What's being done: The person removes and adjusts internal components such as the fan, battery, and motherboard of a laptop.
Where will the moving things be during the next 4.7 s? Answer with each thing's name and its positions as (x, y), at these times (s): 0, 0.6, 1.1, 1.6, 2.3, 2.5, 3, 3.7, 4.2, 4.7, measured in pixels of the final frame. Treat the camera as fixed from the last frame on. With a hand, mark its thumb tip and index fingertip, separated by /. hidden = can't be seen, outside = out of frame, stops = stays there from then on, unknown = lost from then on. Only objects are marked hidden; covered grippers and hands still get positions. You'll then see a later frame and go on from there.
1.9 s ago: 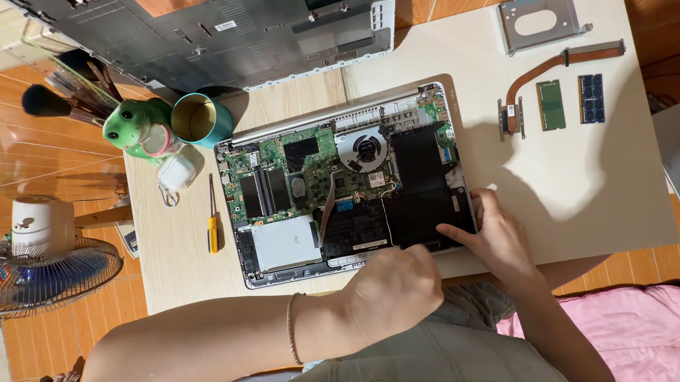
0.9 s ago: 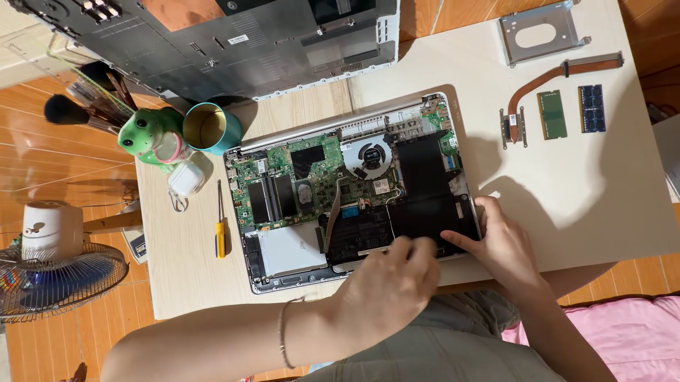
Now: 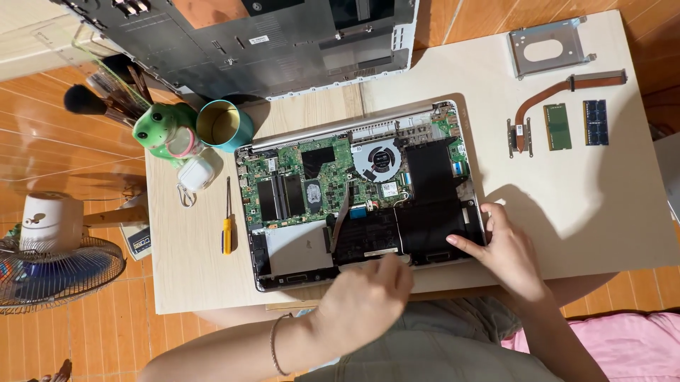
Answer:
red and yellow screwdriver: hidden (341, 243) (234, 254) (238, 249) (244, 242) stops
curved metal tweezers: (342, 214) (342, 214) (342, 214) (342, 214) (338, 209) (350, 238) (367, 247) (384, 288) (386, 297) (385, 307)
left hand: (401, 284)/(390, 279) (335, 252)/(329, 240) (241, 258)/(231, 256) (274, 242)/(268, 232) (342, 225)/(334, 209) (347, 259)/(359, 238) (377, 256)/(375, 246) (405, 291)/(411, 276) (411, 288)/(412, 276) (412, 290)/(411, 280)
right hand: (451, 240)/(487, 208) (453, 238)/(487, 209) (468, 220)/(493, 201) (451, 146)/(484, 123) (456, 142)/(475, 130) stops

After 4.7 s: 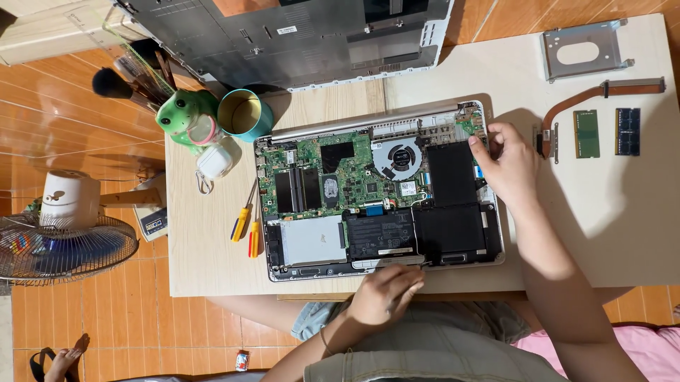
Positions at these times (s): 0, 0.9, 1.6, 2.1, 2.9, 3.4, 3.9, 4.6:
red and yellow screwdriver: (254, 229) (254, 229) (243, 233) (331, 248) hidden hidden hidden hidden
curved metal tweezers: (393, 302) (349, 206) stops
left hand: (421, 287)/(421, 277) (313, 227)/(321, 197) (241, 248)/(238, 236) (328, 256)/(328, 246) (401, 281)/(410, 266) (418, 298)/(416, 289) (429, 285)/(421, 280) (418, 286)/(417, 276)

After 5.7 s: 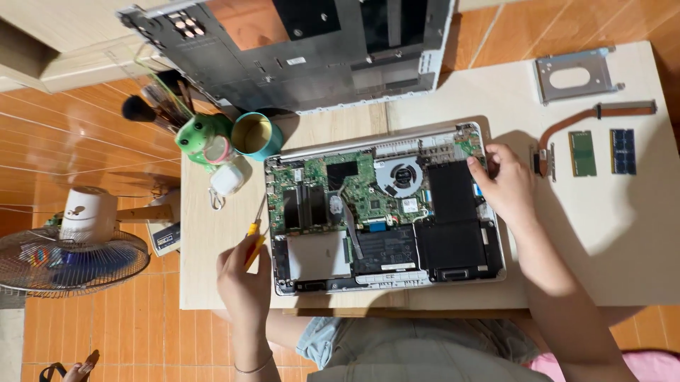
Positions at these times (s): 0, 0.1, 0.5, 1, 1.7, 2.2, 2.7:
red and yellow screwdriver: (258, 244) (253, 247) (252, 258) (259, 251) stops
left hand: (270, 250)/(265, 237) (260, 251)/(252, 242) (256, 259)/(249, 257) (326, 265)/(335, 250) (425, 284)/(429, 275) (423, 284)/(422, 272) (424, 276)/(423, 273)

